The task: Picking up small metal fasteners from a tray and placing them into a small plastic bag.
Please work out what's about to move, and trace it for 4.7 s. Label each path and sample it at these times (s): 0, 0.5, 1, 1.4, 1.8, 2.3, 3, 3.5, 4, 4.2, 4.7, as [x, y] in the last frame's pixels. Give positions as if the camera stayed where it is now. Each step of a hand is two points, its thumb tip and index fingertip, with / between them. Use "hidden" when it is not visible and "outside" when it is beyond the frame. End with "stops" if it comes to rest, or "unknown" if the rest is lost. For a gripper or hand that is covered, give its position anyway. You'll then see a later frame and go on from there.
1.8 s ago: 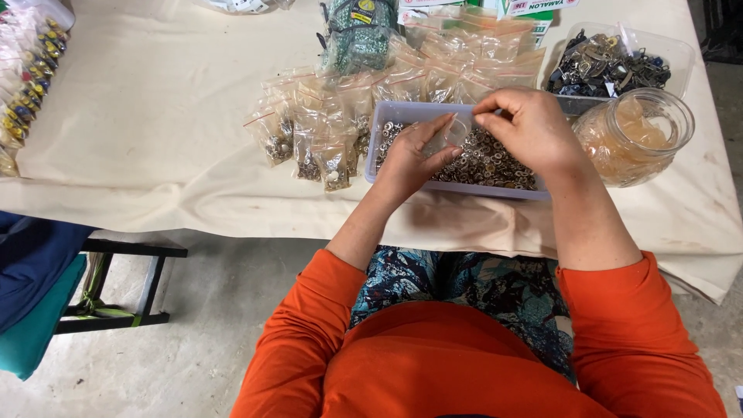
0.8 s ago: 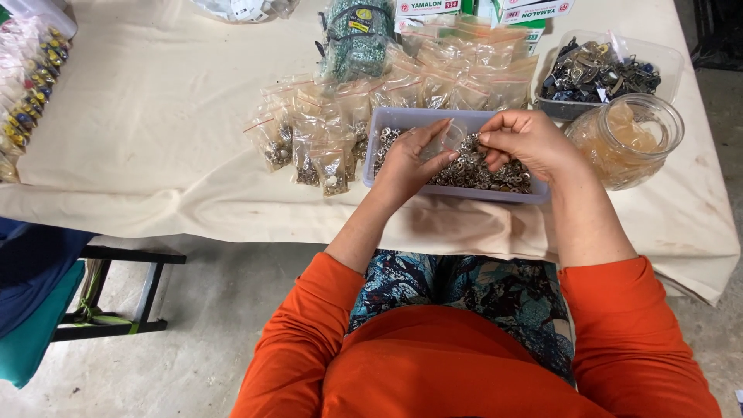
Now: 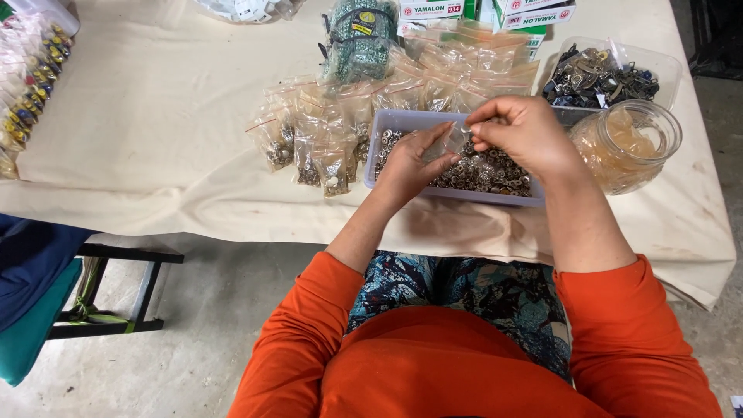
small clear zip bag: [446, 143] [445, 143] [443, 140] [446, 141] [446, 142] [447, 146] [455, 142] [448, 184] [268, 161] [272, 152] [278, 145]
small metal fastener: hidden hidden hidden [476, 143] [469, 121] hidden hidden hidden hidden hidden hidden
left hand: [456, 161]/[450, 124] [458, 160]/[452, 122] [457, 157]/[449, 121] [456, 159]/[449, 124] [457, 160]/[452, 124] [458, 162]/[451, 126] [448, 163]/[455, 154] [455, 198]/[457, 199] [271, 168]/[282, 169] [272, 161]/[280, 158] [285, 165]/[263, 142]
right hand: [474, 132]/[471, 122] [465, 135]/[457, 126] [475, 142]/[464, 135] [481, 151]/[474, 151] [478, 133]/[470, 133] [473, 136]/[462, 130] [466, 140]/[475, 96] [453, 186]/[457, 178] [498, 261]/[486, 250] [506, 268]/[493, 255] [649, 127]/[652, 117]

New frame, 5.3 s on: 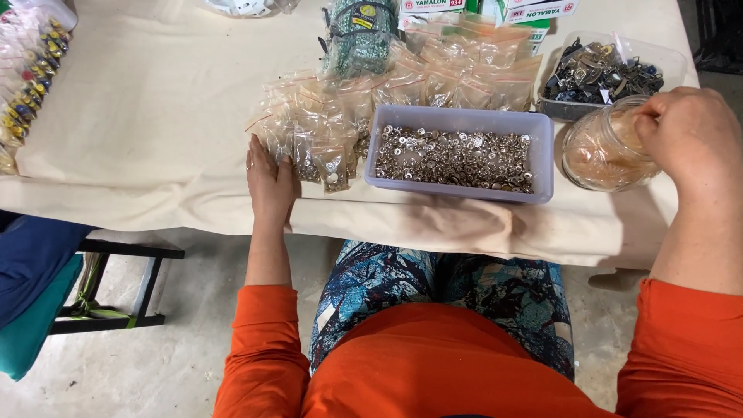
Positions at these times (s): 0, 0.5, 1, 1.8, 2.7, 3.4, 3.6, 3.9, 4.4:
small clear zip bag: hidden [624, 117] [487, 187] [483, 211] [474, 177] [457, 194] [458, 201] [461, 211] [450, 228]
left hand: [283, 159]/[251, 136] [394, 178]/[383, 139] [453, 174]/[472, 162] [496, 241]/[495, 219] [480, 207]/[479, 215] [455, 186]/[468, 180] [471, 196]/[475, 185] [471, 208]/[479, 195] [453, 229]/[454, 222]
right hand: [645, 117]/[642, 117] [694, 127]/[695, 128] [522, 219]/[530, 164] [493, 187]/[494, 181] [498, 194]/[497, 202] [480, 211]/[471, 201] [503, 198]/[498, 171] [472, 216]/[468, 204] [464, 232]/[463, 229]

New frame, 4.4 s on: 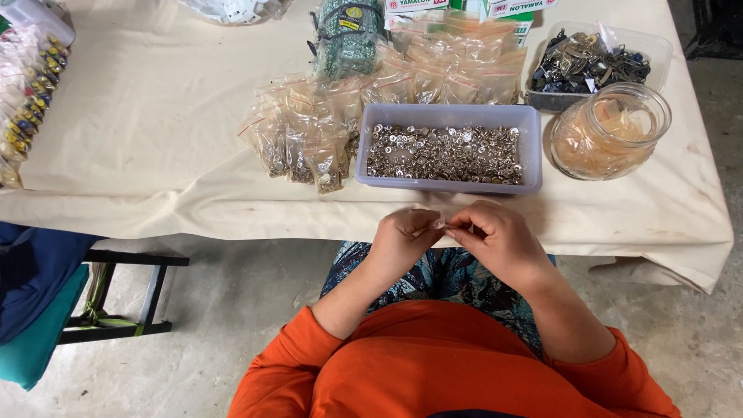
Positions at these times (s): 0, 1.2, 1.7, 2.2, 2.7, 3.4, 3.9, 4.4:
small clear zip bag: [439, 224] [421, 255] [422, 251] [404, 218] [412, 133] [422, 143] stops
small metal fastener: hidden hidden hidden hidden hidden [467, 119] [459, 118] [452, 121]
left hand: [442, 225]/[444, 217] [425, 272]/[444, 242] [424, 271]/[440, 236] [410, 240]/[420, 201] [431, 144]/[416, 107] [437, 157]/[430, 121] stops
right hand: [452, 227]/[451, 224] [441, 220]/[432, 226] [398, 135]/[387, 130] [439, 158]/[439, 157] [451, 170]/[444, 158] [461, 135]/[453, 124] [455, 132]/[444, 119] [451, 133]/[439, 122]

